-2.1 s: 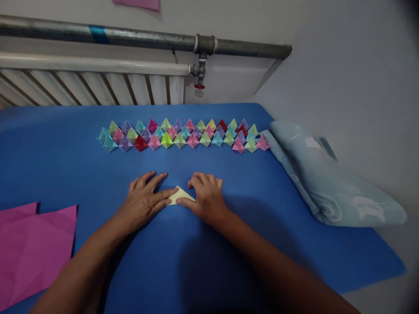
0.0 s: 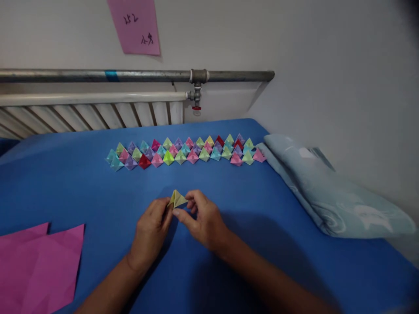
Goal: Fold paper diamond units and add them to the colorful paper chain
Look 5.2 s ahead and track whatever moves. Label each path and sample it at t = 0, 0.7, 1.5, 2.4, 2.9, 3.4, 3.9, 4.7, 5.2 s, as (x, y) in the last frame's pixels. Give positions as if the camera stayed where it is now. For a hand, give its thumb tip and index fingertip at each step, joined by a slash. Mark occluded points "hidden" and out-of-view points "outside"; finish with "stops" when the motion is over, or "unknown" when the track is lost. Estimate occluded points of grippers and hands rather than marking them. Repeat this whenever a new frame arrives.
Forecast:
pale yellow folded paper: (176, 199) (176, 196) (172, 199) (173, 206) (171, 204) (170, 208) (174, 218) (171, 213) (176, 209)
left hand: (171, 206)/(174, 203) (172, 206)/(174, 206) (170, 204)/(171, 203) (168, 206)/(168, 201) (165, 205)/(167, 201) (170, 203)/(163, 194) (176, 215)/(173, 199) (172, 207)/(167, 195) (174, 204)/(173, 216)
right hand: (176, 211)/(184, 202) (177, 205)/(177, 211) (177, 207)/(178, 215) (181, 204)/(175, 201) (182, 204)/(172, 204) (182, 210)/(174, 209) (177, 208)/(177, 210) (176, 216)/(180, 222) (179, 211)/(182, 218)

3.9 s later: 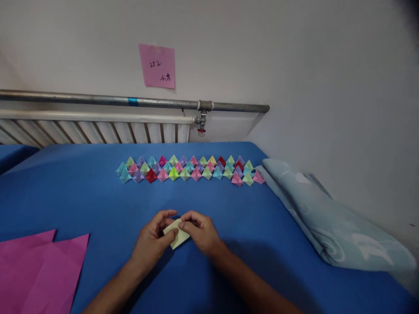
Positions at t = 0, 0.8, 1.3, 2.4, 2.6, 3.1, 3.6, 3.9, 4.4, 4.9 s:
pale yellow folded paper: (177, 233) (174, 227) (179, 224) (173, 228) (168, 226) (169, 237) (181, 231) (182, 230) (183, 223) (186, 228)
left hand: (180, 229)/(177, 214) (177, 221)/(172, 209) (179, 219)/(176, 231) (174, 216)/(169, 229) (172, 214)/(166, 227) (177, 220)/(171, 232) (171, 237)/(181, 236) (172, 235)/(181, 232) (177, 225)/(179, 221) (183, 232)/(174, 240)
right hand: (180, 223)/(180, 225) (179, 231)/(182, 238) (182, 226)/(185, 233) (173, 240)/(170, 243) (178, 230)/(182, 238) (178, 241)/(172, 242) (187, 242)/(182, 239) (187, 239)/(180, 233) (188, 220)/(184, 225) (187, 222)/(187, 229)

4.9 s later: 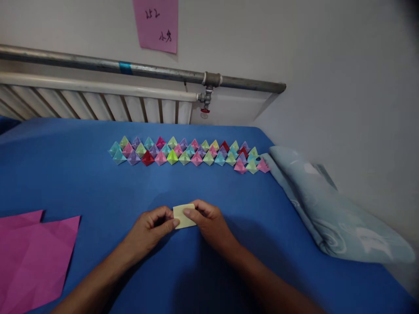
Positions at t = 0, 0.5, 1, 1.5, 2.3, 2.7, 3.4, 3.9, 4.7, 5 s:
left hand: (181, 220)/(170, 227) (182, 220)/(177, 234) (181, 222)/(174, 235) (181, 218)/(176, 227) (167, 209)/(175, 206) (173, 227)/(182, 219) (177, 222)/(182, 218) (177, 214)/(178, 218) stops
right hand: (185, 210)/(185, 216) (184, 209)/(186, 219) (186, 206)/(190, 219) (184, 206)/(184, 213) (183, 221)/(179, 221) (189, 226)/(179, 220) (191, 223)/(188, 221) (192, 215)/(191, 218) stops

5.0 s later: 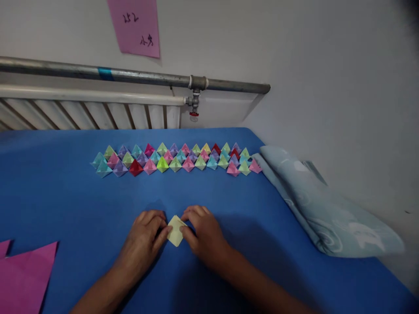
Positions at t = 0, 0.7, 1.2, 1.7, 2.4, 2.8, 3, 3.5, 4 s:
left hand: (169, 226)/(167, 231) (170, 225)/(167, 231) (170, 223)/(167, 230) (168, 224)/(164, 228) (174, 231)/(179, 229) (173, 225)/(178, 218) (172, 226)/(174, 223) (169, 229)/(169, 229) (171, 230)/(168, 211)
right hand: (182, 226)/(180, 223) (182, 226)/(180, 223) (183, 224)/(180, 224) (182, 224)/(180, 225) (189, 227)/(184, 228) (188, 226)/(184, 223) (183, 227)/(180, 221) (181, 230)/(182, 232) (179, 233)/(178, 229)

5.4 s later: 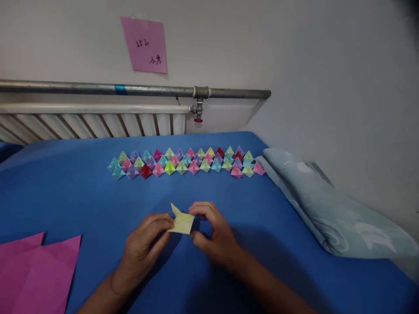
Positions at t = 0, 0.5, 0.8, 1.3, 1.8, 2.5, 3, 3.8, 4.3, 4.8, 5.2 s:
pale yellow folded paper: (181, 222) (184, 226) (183, 226) (183, 222) (181, 226) (180, 231) (180, 231) (181, 227) stops
left hand: (167, 229)/(174, 229) (172, 227)/(176, 228) (176, 225)/(174, 227) (179, 227)/(179, 221) (175, 229)/(181, 226) (173, 234)/(181, 229) (174, 235)/(180, 232) (174, 225)/(173, 231) stops
right hand: (197, 232)/(189, 216) (192, 231)/(184, 219) (188, 227)/(184, 218) (184, 226)/(184, 232) (183, 227)/(185, 229) (189, 237)/(182, 231) (188, 236)/(188, 239) (187, 228)/(189, 231) (186, 227)/(188, 228) stops

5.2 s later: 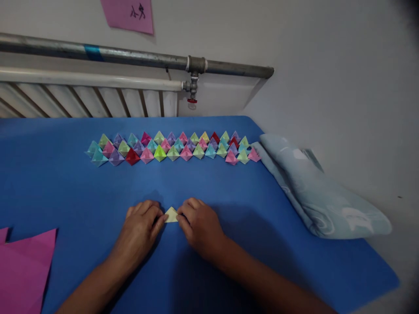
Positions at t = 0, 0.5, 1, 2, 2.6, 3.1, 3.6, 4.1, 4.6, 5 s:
pale yellow folded paper: (171, 215) (171, 215) (171, 215) (172, 214) (174, 215) (172, 213) (168, 215) (165, 217) (163, 214) (163, 212)
left hand: (165, 214)/(163, 219) (166, 213)/(162, 220) (167, 213)/(162, 219) (154, 241)/(170, 223) (169, 220)/(171, 216) (166, 214)/(172, 206) (167, 213)/(171, 209) (164, 215)/(167, 211) (163, 212)/(161, 209) (162, 210)/(160, 202)
right hand: (177, 215)/(178, 217) (178, 213)/(180, 217) (178, 213)/(180, 216) (179, 215)/(180, 216) (185, 204)/(185, 201) (186, 199)/(186, 199) (172, 211)/(171, 208) (171, 217)/(164, 214) (170, 211)/(164, 213) (175, 216)/(159, 217)

